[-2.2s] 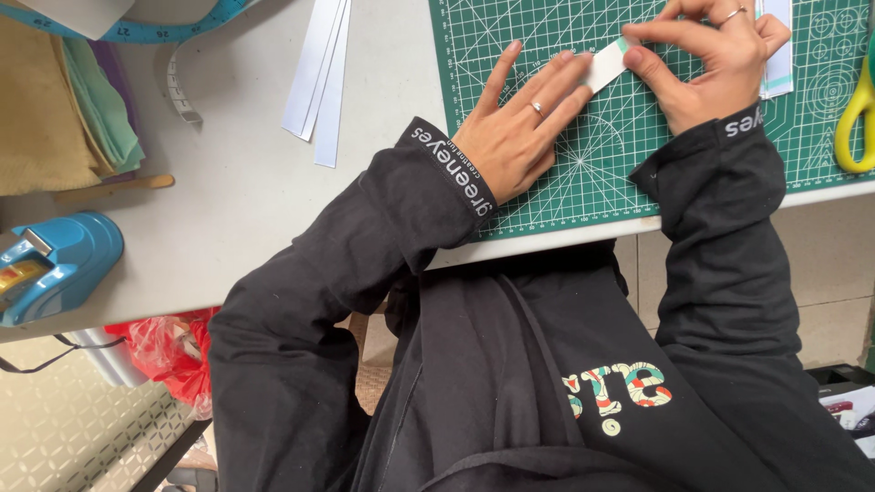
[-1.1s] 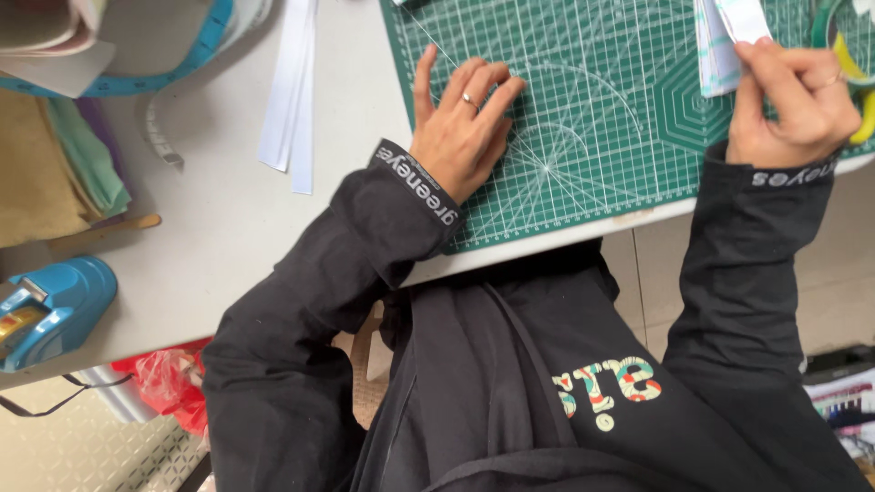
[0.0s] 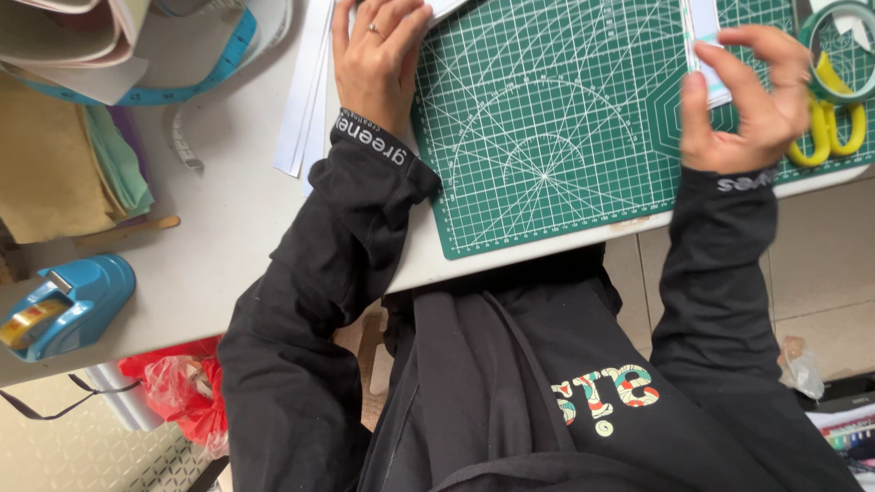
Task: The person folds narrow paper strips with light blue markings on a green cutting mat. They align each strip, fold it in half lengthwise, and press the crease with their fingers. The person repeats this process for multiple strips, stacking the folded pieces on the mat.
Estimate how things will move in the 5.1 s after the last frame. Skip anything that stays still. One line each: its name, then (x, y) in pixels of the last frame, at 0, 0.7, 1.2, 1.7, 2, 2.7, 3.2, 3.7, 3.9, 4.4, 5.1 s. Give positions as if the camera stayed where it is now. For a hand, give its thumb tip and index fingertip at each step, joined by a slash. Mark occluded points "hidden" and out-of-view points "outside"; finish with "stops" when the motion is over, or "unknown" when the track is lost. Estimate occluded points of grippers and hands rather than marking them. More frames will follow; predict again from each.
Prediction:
paper strip with green tape bands: (704, 16) outside stops
paper strip with green tape bands: (448, 5) (496, 36) (505, 72) (512, 88) (519, 85) (528, 134) (509, 142) (521, 136) (521, 136) (523, 137) (529, 144)
left hand: (421, 16)/outside (414, 56)/(411, 23) (432, 80)/(435, 67) (441, 93)/(443, 82) (448, 91)/(451, 81) (452, 97)/(467, 90) (475, 133)/(494, 98) (536, 198)/(525, 111) (543, 226)/(524, 112) (543, 228)/(526, 110) (539, 235)/(519, 106)
right hand: (699, 87)/(699, 58) (548, 38)/outside (655, 77)/(704, 36) (674, 91)/(702, 54) (685, 93)/(710, 56) (580, 161)/(596, 124) (560, 227)/(560, 197) (561, 215)/(566, 196) (561, 217)/(568, 207) (566, 217)/(571, 204) (570, 157)/(578, 138)

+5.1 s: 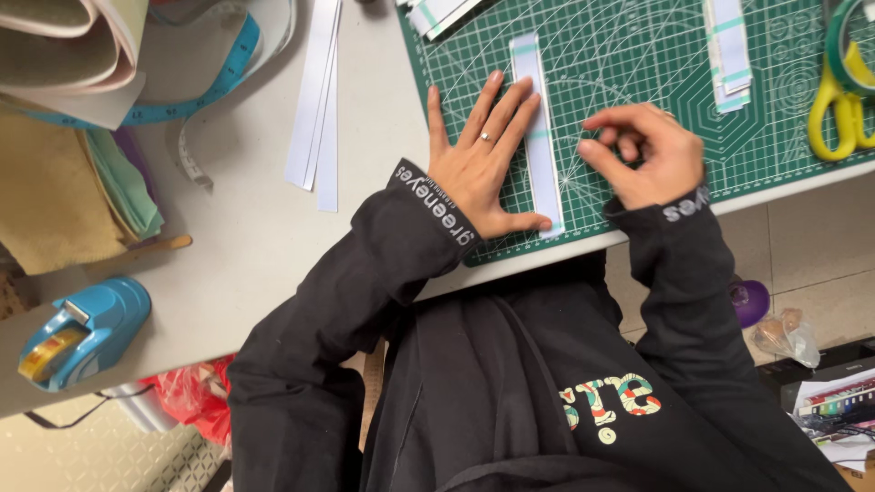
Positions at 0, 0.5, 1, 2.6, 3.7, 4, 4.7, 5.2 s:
paper strip with green tape bands: (537, 137) (541, 139) (544, 138) (548, 136) (539, 119) (542, 119) (549, 120) (547, 123)
left hand: (549, 229)/(527, 98) (550, 197)/(531, 96) (555, 195)/(536, 92) (553, 190)/(546, 96) (539, 185)/(525, 84) (553, 204)/(537, 95) (559, 209)/(537, 90) (557, 208)/(536, 103)
right hand: (579, 148)/(587, 129) (559, 134)/(577, 119) (560, 134)/(589, 110) (547, 37)/(561, 14) (583, 211)/(583, 191) (570, 199)/(579, 190) (584, 191)/(585, 181) (586, 160)/(590, 146)

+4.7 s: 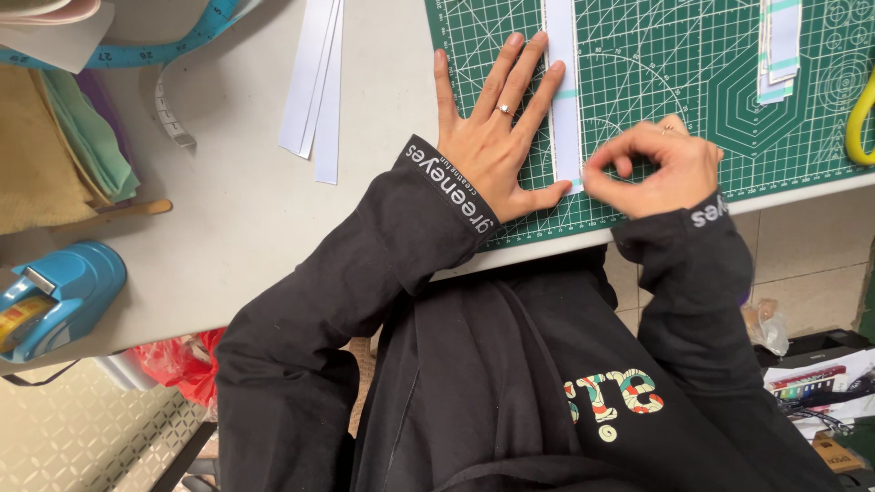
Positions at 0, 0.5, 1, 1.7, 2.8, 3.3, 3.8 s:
paper strip with green tape bands: (565, 94) (563, 98) (565, 125) (568, 126) (572, 127) (571, 126) (563, 117)
left hand: (566, 191)/(556, 60) (564, 190)/(553, 74) (570, 180)/(573, 76) (574, 183)/(575, 75) (577, 185)/(579, 42) (577, 187)/(576, 39) (579, 182)/(564, 48)
right hand: (593, 174)/(596, 164) (600, 141)/(606, 126) (588, 117)/(594, 102) (591, 109)/(607, 104) unknown

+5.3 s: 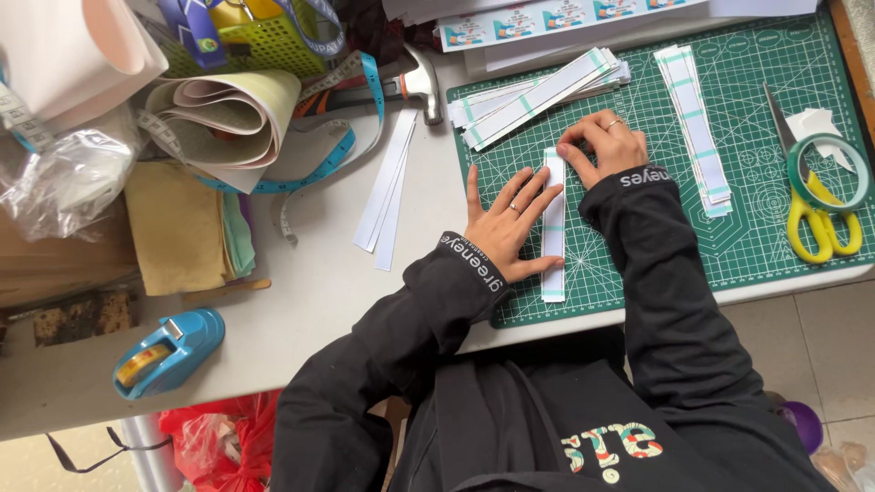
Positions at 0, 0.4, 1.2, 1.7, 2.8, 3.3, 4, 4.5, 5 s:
paper strip with green tape bands: (554, 225) (549, 209) (557, 209) (562, 206) stops
left hand: (563, 266)/(556, 182) (546, 222)/(544, 165) (547, 231)/(555, 192) (564, 264)/(569, 193) (558, 281)/(568, 193) stops
right hand: (549, 145)/(557, 136) (587, 123)/(594, 115) (588, 264)/(585, 254) (573, 272)/(576, 261) (572, 270)/(576, 264) (572, 272)/(575, 266) (576, 271)/(578, 265) (576, 273)/(578, 266) (578, 266)/(579, 259)

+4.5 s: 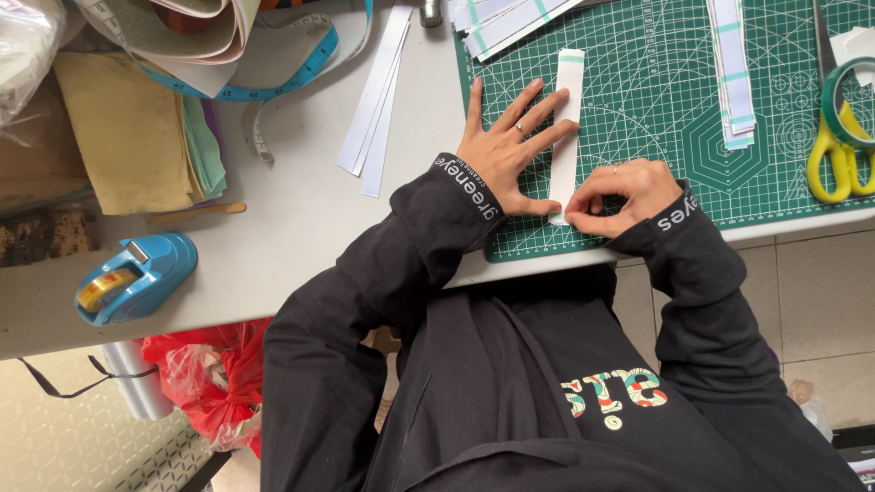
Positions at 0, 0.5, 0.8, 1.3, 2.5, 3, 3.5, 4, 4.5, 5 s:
paper strip with green tape bands: (565, 138) (566, 136) (566, 135) (568, 134) (570, 133) (570, 133) (570, 133) (570, 133) (564, 126) (550, 93)
left hand: (553, 218)/(573, 126) (556, 218)/(572, 123) (560, 201)/(576, 122) (560, 193)/(575, 120) (558, 193)/(576, 120) (559, 192)/(575, 120) (558, 192)/(575, 119) (557, 193)/(576, 119) (563, 188)/(580, 113) (522, 163)/(550, 121)
right hand: (573, 212)/(575, 204) (575, 205)/(577, 198) (570, 205)/(572, 197) (569, 199)/(575, 193) (570, 199)/(576, 194) (566, 199)/(575, 193) (564, 199)/(575, 195) (558, 200)/(570, 196) (614, 143)/(622, 127) (586, 150)/(587, 121)

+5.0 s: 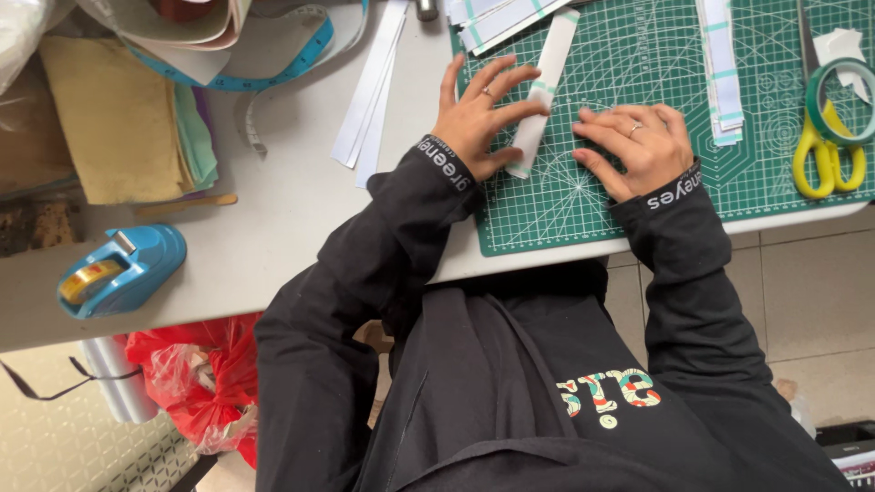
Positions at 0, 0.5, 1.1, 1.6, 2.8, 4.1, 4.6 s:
paper strip with green tape bands: (543, 93) (577, 145) (564, 174) (563, 178) (564, 175) stops
left hand: (515, 162)/(542, 120) (501, 136)/(517, 152) (566, 208)/(553, 117) (572, 220)/(556, 115) (572, 219)/(556, 113) stops
right hand: (578, 148)/(579, 120) (590, 164)/(589, 138) (581, 162)/(579, 150) (578, 170)/(576, 157) (572, 172)/(573, 163) (583, 167)/(585, 158) (557, 165)/(558, 153)

